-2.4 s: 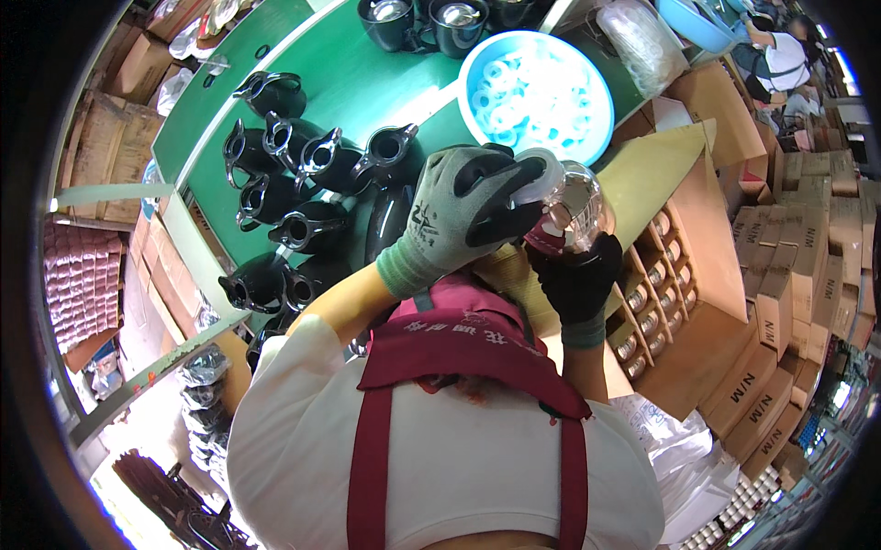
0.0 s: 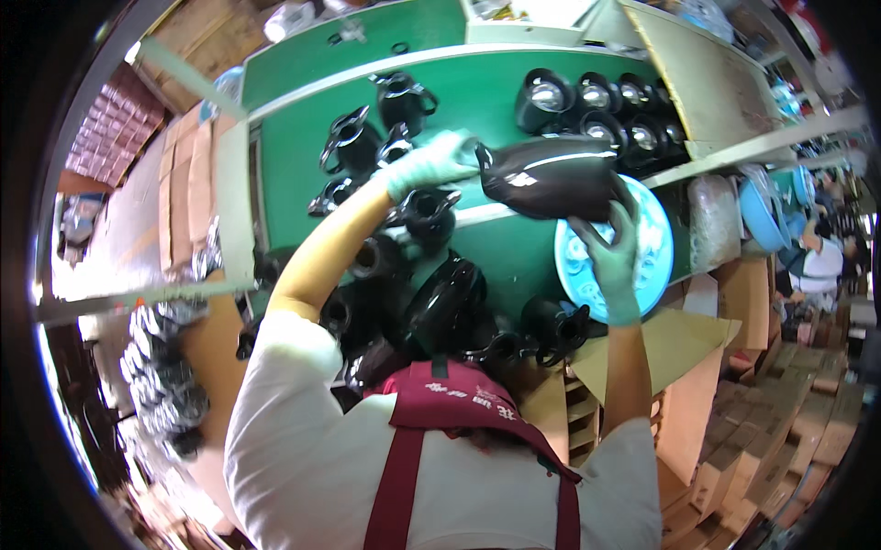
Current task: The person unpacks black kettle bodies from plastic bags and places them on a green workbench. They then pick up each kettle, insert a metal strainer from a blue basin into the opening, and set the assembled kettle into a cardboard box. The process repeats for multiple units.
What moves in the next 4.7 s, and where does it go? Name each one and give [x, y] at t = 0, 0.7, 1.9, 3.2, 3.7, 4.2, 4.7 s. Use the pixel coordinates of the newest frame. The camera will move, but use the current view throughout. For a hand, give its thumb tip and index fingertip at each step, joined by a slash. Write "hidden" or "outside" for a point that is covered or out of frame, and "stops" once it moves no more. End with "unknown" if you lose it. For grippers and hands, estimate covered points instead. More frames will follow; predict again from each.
black kettle body: [551, 177] [556, 137] stops
black kettle body: [556, 329] [556, 329] [556, 329] hidden [556, 320] [545, 281] [558, 356]
silver glass flask liner: hidden hidden [587, 469] [615, 384] [630, 422] [608, 381] hidden
translucent white ring: hidden hidden hidden [637, 352] [633, 409] [584, 346] hidden
left hand: [446, 170]/[445, 144] [342, 125]/[357, 96] [582, 253]/[577, 238] [598, 389]/[640, 356] [558, 318]/[582, 287] [517, 253]/[535, 240] [511, 325]/[544, 287]
right hand: [568, 236]/[584, 204] [622, 265]/[647, 238] [576, 475]/[602, 485] [560, 398]/[604, 394] [625, 450]/[621, 417] [607, 410]/[620, 383] [568, 388]/[606, 339]

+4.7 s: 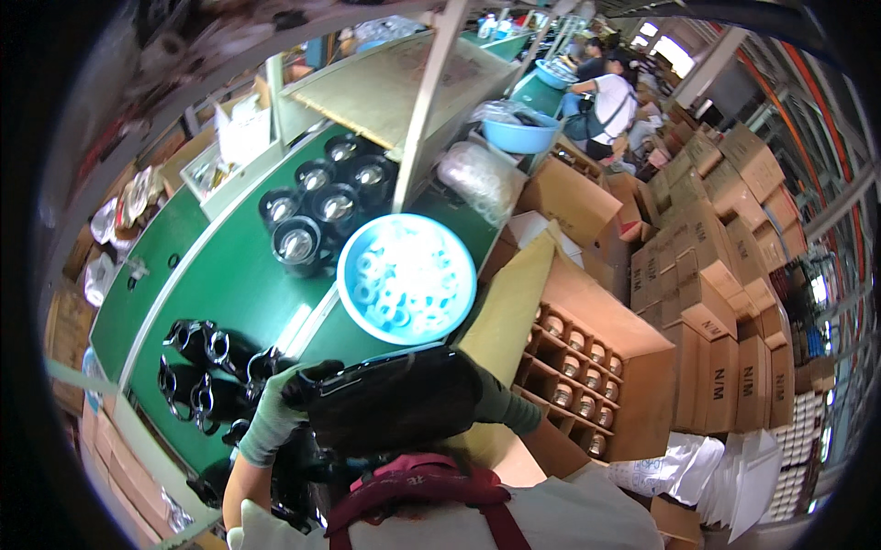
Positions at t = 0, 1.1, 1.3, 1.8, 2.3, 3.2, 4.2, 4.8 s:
black kettle body: [390, 400] [257, 243] stops
silver glass flask liner: hidden hidden hidden hidden [578, 417] [575, 386] [443, 376] [426, 381]
translucent white ring: hidden hidden hidden hidden hidden [498, 377] hidden [396, 362]
left hand: [328, 407]/[324, 365] [230, 391]/[221, 368] [223, 401]/[216, 377] [386, 319]/[385, 307] [420, 310]/[412, 300] [485, 365]/[493, 350] [427, 403]/[402, 345] [329, 435]/[334, 414]
right hand: [436, 412]/[425, 355] [295, 286]/[278, 259] [508, 282]/[519, 260] [583, 441]/[596, 433] [567, 420]/[589, 410] [578, 419]/[597, 395] [458, 406]/[467, 373] [449, 386]/[429, 364]

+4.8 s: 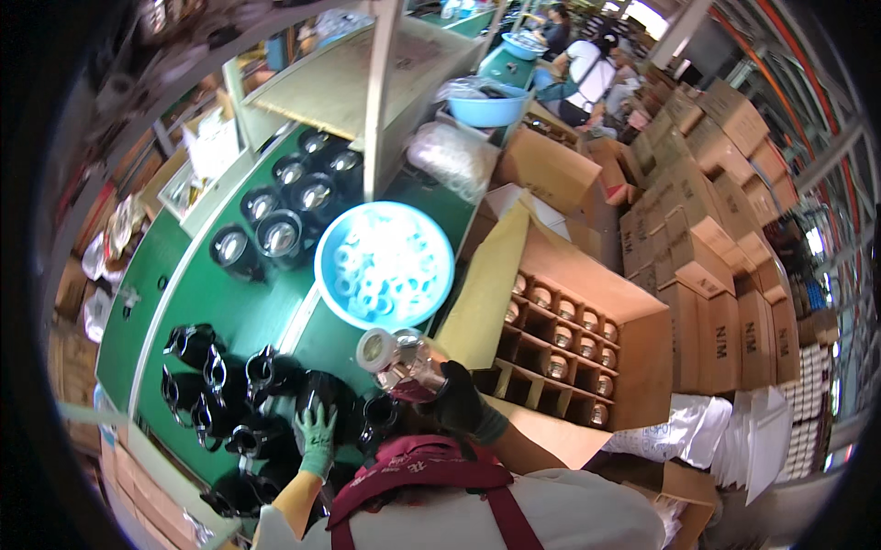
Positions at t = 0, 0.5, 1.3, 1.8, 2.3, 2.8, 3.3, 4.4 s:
black kettle body: [235, 252] [235, 252] [235, 252] [235, 252] [235, 252] [235, 252] [236, 240] [243, 229]
black kettle body: [325, 406] [253, 342] [370, 388] [381, 391] [301, 344] [263, 282] [260, 275] [269, 262]
silver glass flask liner: [407, 366] [412, 382] hidden hidden hidden [261, 282] [259, 274] hidden
translucent white ring: [376, 349] [368, 374] hidden hidden hidden hidden hidden hidden
left hand: [329, 430]/[332, 408] [233, 374]/[218, 362] [301, 403]/[305, 362] [322, 412]/[318, 360] [256, 362]/[265, 346] [228, 313]/[212, 291] [238, 265]/[240, 257] [411, 276]/[403, 266]
right hand: [430, 369]/[409, 349] [432, 385]/[399, 359] [419, 392]/[412, 350] [429, 393]/[418, 346] [343, 344]/[332, 306] [273, 306]/[269, 303] [276, 297]/[268, 291] [541, 316]/[560, 299]

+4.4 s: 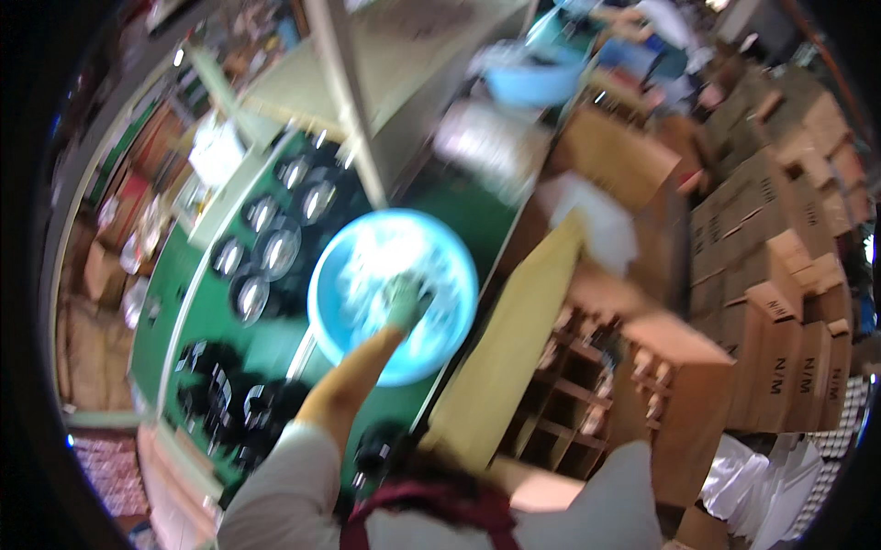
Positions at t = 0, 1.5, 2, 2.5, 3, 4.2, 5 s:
black kettle body: [275, 406] [275, 406] [275, 406] [275, 406] [275, 406] [328, 447] [228, 290]
black kettle body: [209, 362] [209, 362] [209, 362] [209, 362] [209, 362] [209, 362] [214, 388]
silver glass flask liner: hidden [583, 412] [426, 454] [428, 442] [390, 448] hidden [222, 291]
translucent white ring: hidden hidden [357, 429] [342, 434] [327, 438] hidden hidden
left hand: [429, 297]/[420, 285] [403, 325]/[402, 317] [342, 443]/[343, 412] [358, 467]/[327, 424] [325, 462]/[318, 414] [263, 478]/[252, 432] [214, 400]/[205, 381]
right hand: [589, 336]/[613, 316] [557, 442]/[590, 427] [463, 467]/[490, 396] [473, 453]/[492, 414] [447, 462]/[434, 425] [385, 419]/[378, 389] [234, 308]/[224, 299]

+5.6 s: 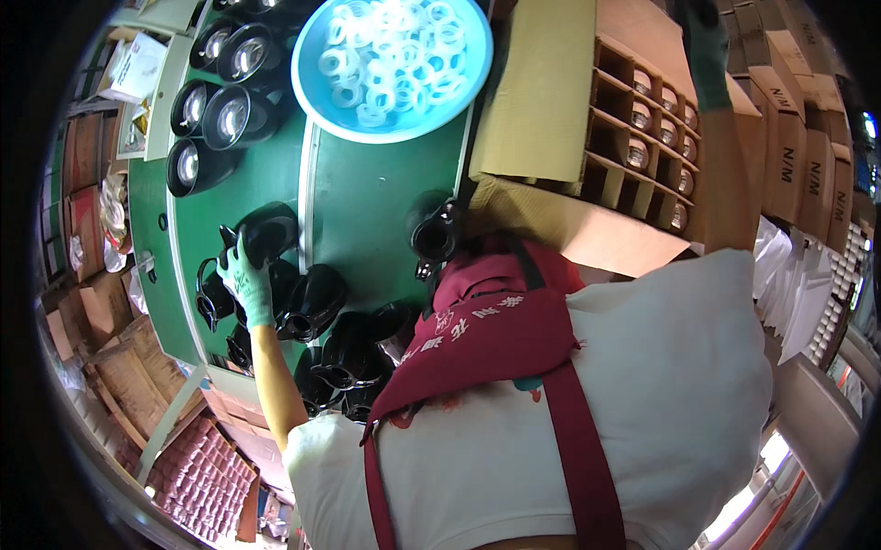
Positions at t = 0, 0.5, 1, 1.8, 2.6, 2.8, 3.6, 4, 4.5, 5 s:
black kettle body: [264, 232] [313, 236] [313, 236] [313, 236] [314, 258] [374, 247] [227, 182] [216, 179] [222, 168] [222, 168]
black kettle body: [314, 300] [314, 300] [314, 300] [314, 300] [314, 300] [314, 300] [262, 291] [269, 252] [337, 221] [337, 221]
silver glass flask liner: hidden [632, 164] [664, 152] [472, 153] [442, 185] [382, 176] [224, 165] [215, 182] [213, 174] [213, 174]
left hand: [261, 261]/[243, 228] [318, 179]/[305, 155] [412, 89]/[396, 81] [425, 236]/[352, 189] [291, 304]/[270, 271] [322, 303]/[308, 268] [275, 296]/[245, 295] [276, 283]/[263, 264] [347, 173]/[335, 160] [434, 96]/[432, 92]
right hand: [702, 22]/[710, 3] [618, 172]/[642, 148] [676, 183]/[684, 162] [502, 187]/[499, 162] [477, 190]/[443, 160] [437, 220]/[401, 163] [253, 191]/[227, 190] [264, 205]/[227, 186] [674, 195]/[690, 185] [658, 225]/[673, 215]

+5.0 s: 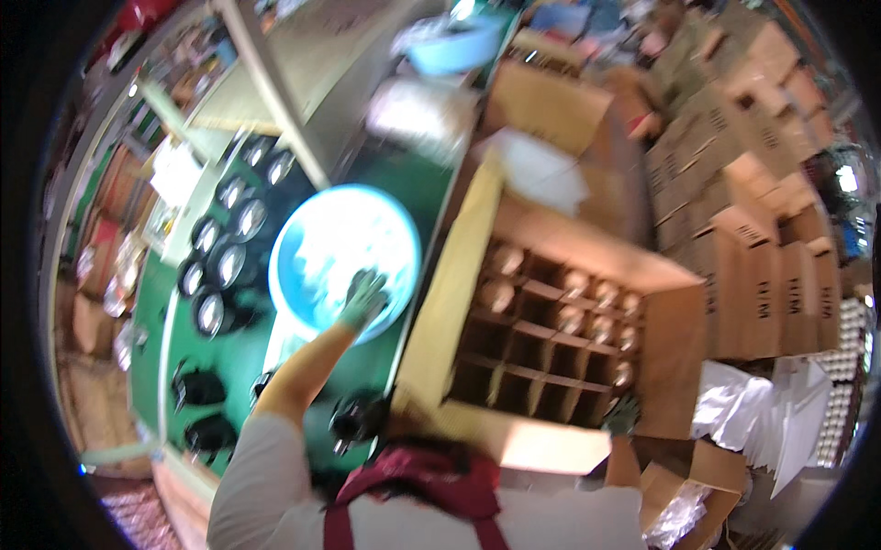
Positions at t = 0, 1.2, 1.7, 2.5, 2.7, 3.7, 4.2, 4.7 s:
black kettle body: [292, 384] [292, 384] [293, 383] [277, 429] [283, 414] [193, 325] stops
black kettle body: [198, 386] [198, 386] [198, 386] [198, 386] [198, 386] [275, 404] [291, 402] hidden
silver glass flask liner: [619, 410] [358, 408] [388, 388] hidden hidden [185, 324] stops
translucent white ring: hidden [297, 408] [378, 352] hidden hidden hidden hidden hidden
left hand: [387, 299]/[386, 294] [319, 435]/[280, 402] [278, 379]/[260, 360] [237, 454]/[232, 419] [237, 428]/[236, 410] [271, 429]/[271, 413] [351, 292]/[352, 272] [354, 287]/[350, 284]
right hand: [612, 412]/[629, 399] [397, 427]/[428, 359] [407, 422]/[390, 387] [319, 427]/[293, 373] [303, 413]/[279, 369] [202, 376]/[183, 363] [617, 333]/[620, 332] [575, 324]/[593, 305]

